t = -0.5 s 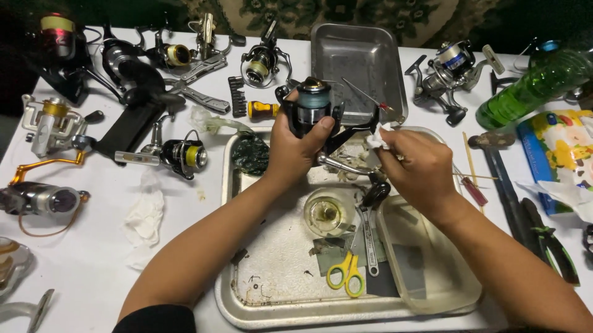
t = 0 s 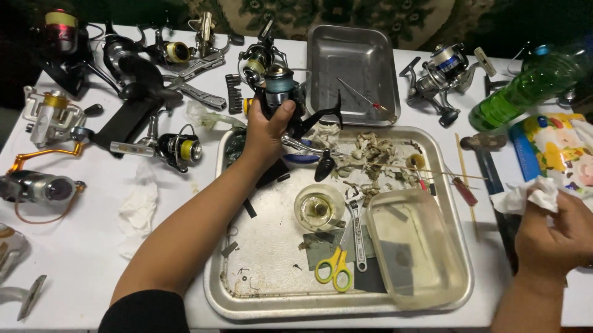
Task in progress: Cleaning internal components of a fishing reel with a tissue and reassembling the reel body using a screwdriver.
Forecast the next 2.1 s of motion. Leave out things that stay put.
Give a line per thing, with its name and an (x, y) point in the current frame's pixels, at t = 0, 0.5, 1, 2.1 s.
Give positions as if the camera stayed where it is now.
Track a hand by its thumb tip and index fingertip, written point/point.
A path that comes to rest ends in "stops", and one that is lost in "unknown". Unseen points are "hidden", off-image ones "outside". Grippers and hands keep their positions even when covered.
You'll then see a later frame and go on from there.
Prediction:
crumpled white tissue: (532, 196) (510, 203) (503, 198) (498, 196)
left hand: (291, 105)/(286, 99) (291, 110)/(286, 98) (287, 108)/(284, 86) (276, 100)/(279, 80)
right hand: (536, 183)/(542, 190) (511, 193)/(519, 189) (507, 187)/(515, 184) (501, 189)/(508, 183)

